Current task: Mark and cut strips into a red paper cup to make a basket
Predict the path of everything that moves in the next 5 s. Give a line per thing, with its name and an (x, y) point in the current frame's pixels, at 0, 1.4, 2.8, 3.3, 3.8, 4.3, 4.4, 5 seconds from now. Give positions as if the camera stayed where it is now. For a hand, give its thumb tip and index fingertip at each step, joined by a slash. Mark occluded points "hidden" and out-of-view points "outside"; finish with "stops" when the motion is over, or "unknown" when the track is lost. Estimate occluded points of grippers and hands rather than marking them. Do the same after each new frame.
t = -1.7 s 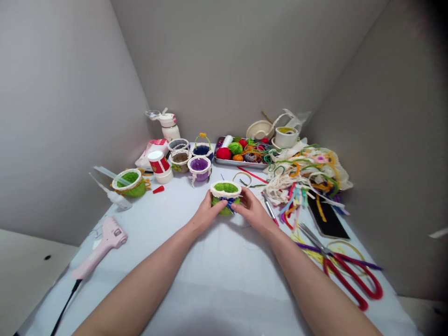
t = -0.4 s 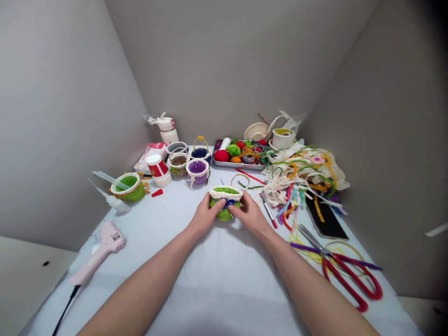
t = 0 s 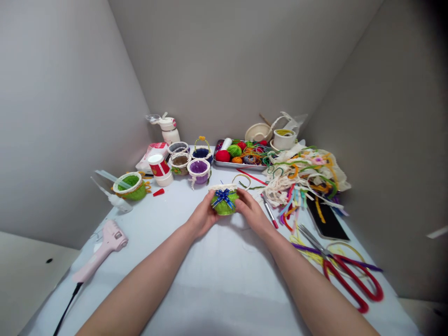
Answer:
green basket with blue bow: (225, 201) (227, 201) (224, 170) (224, 170) (224, 170) (222, 167) stops
left hand: (214, 189)/(225, 190) (219, 193)/(226, 190) (221, 206)/(222, 204) (222, 207)/(224, 206) (223, 209)/(226, 208) stops
right hand: (234, 200)/(233, 188) (239, 191)/(237, 192) (238, 201)/(239, 202) (240, 201)/(240, 202) (234, 182)/(233, 181) (221, 170)/(223, 173) (221, 170)/(223, 175) (221, 170)/(223, 166)

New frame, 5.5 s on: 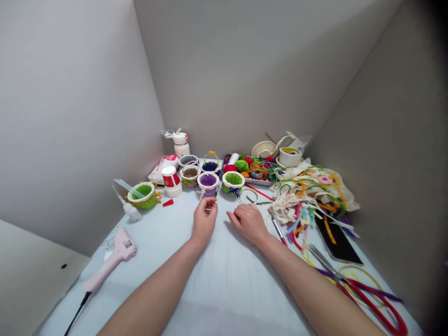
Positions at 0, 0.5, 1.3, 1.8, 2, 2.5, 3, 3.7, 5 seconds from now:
navy basket with yellow handle: (210, 168) (210, 168) (210, 168) (210, 168) (210, 168) (210, 168) (210, 166) (212, 154) (212, 159)
right hand: (228, 212)/(234, 221) (244, 201)/(244, 209) (271, 197)/(267, 194) (262, 202)/(258, 200) (261, 201)/(257, 198) (235, 170)/(232, 167) (209, 157)/(214, 155) (214, 139)/(215, 140) (219, 164)/(214, 150)

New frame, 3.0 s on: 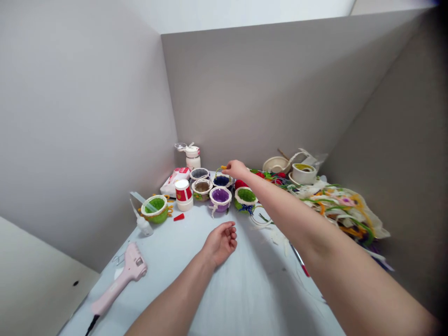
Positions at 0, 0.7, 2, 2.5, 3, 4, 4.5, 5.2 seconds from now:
navy basket with yellow handle: (223, 181) (224, 168) (223, 173) stops
brown basket with white handle: (202, 189) (202, 189) (202, 189) (202, 189) (202, 189) (202, 189) (202, 189) (206, 168)
right hand: (221, 172)/(225, 170) (226, 154)/(227, 155) (230, 178)/(225, 164) (231, 178)/(224, 165) (221, 179)/(226, 159) (225, 163)/(228, 167) (216, 169)/(216, 163) (207, 149)/(205, 151)

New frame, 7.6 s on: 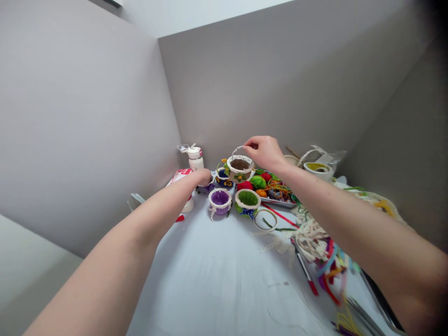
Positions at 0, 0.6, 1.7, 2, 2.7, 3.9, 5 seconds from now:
brown basket with white handle: (240, 168) (245, 172) (260, 176) (253, 175) (221, 165) (215, 170) (216, 169)
purple basket with white bow: (220, 201) (221, 202) (225, 190) stops
left hand: (214, 184)/(213, 181) (223, 190)/(221, 187) (225, 182)/(223, 177) (226, 180)/(225, 176) (209, 205)/(213, 203) (206, 208)/(209, 206) (206, 208)/(210, 207)
right hand: (245, 147)/(242, 149) (251, 149)/(247, 151) (265, 153)/(262, 155) (258, 152)/(255, 155) (225, 143)/(223, 145) (217, 153)/(217, 154) (223, 155)/(224, 149)

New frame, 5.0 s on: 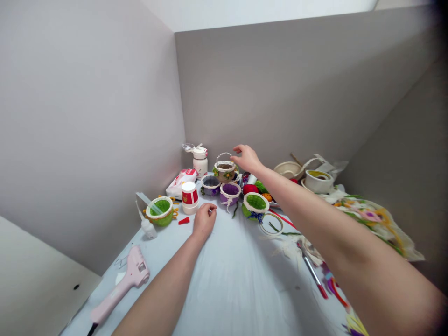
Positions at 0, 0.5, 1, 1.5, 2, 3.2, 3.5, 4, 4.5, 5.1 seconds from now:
thin white string: hidden hidden hidden hidden hidden (341, 241) (375, 210) (343, 194) (308, 176) (251, 231)
left hand: (213, 210)/(217, 209) (213, 211)/(217, 209) (216, 212)/(218, 210) (213, 210)/(214, 207) (213, 211)/(215, 207) (296, 260)/(288, 265) (222, 241)/(219, 243) (262, 210)/(254, 213) (313, 155)/(306, 160) (250, 230)/(245, 230)
right hand: (232, 157)/(233, 151) (250, 239)/(248, 238) (245, 293)/(238, 295) (244, 295)/(239, 298) (279, 309)/(269, 304) (399, 195)/(440, 214) outside (416, 187)/(426, 184) (365, 185)/(370, 187) (260, 234)/(256, 235)

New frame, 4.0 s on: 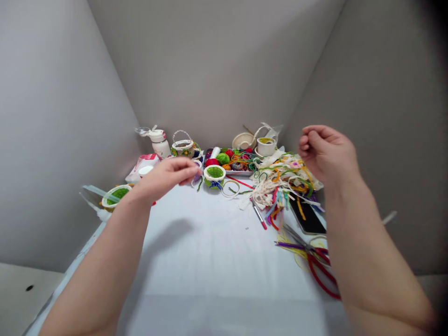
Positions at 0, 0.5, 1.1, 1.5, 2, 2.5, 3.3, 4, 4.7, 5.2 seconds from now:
thin white string: (263, 148) (233, 137) (210, 197) (210, 200) (210, 201) (211, 203) hidden hidden hidden hidden
short green yarn piece: (199, 185) (199, 185) (199, 185) (199, 185) (199, 185) (199, 185) (199, 185) (199, 185) (194, 191) (259, 239)
left hand: (200, 172)/(198, 177) (224, 116)/(225, 121) (206, 196)/(205, 197) (209, 200)/(208, 200) (210, 201)/(211, 202) (211, 204)/(213, 204) (203, 200)/(204, 203) (199, 198)/(201, 198) (191, 200)/(192, 204) (253, 247)/(251, 255)
right hand: (307, 134)/(309, 129) (274, 138)/(277, 138) (219, 198)/(215, 200) (216, 201)/(212, 201) (213, 202)/(212, 201) (213, 204)/(210, 204) (240, 261)/(234, 263) (233, 247)/(231, 250) (232, 243)/(230, 245) (262, 221)/(254, 223)

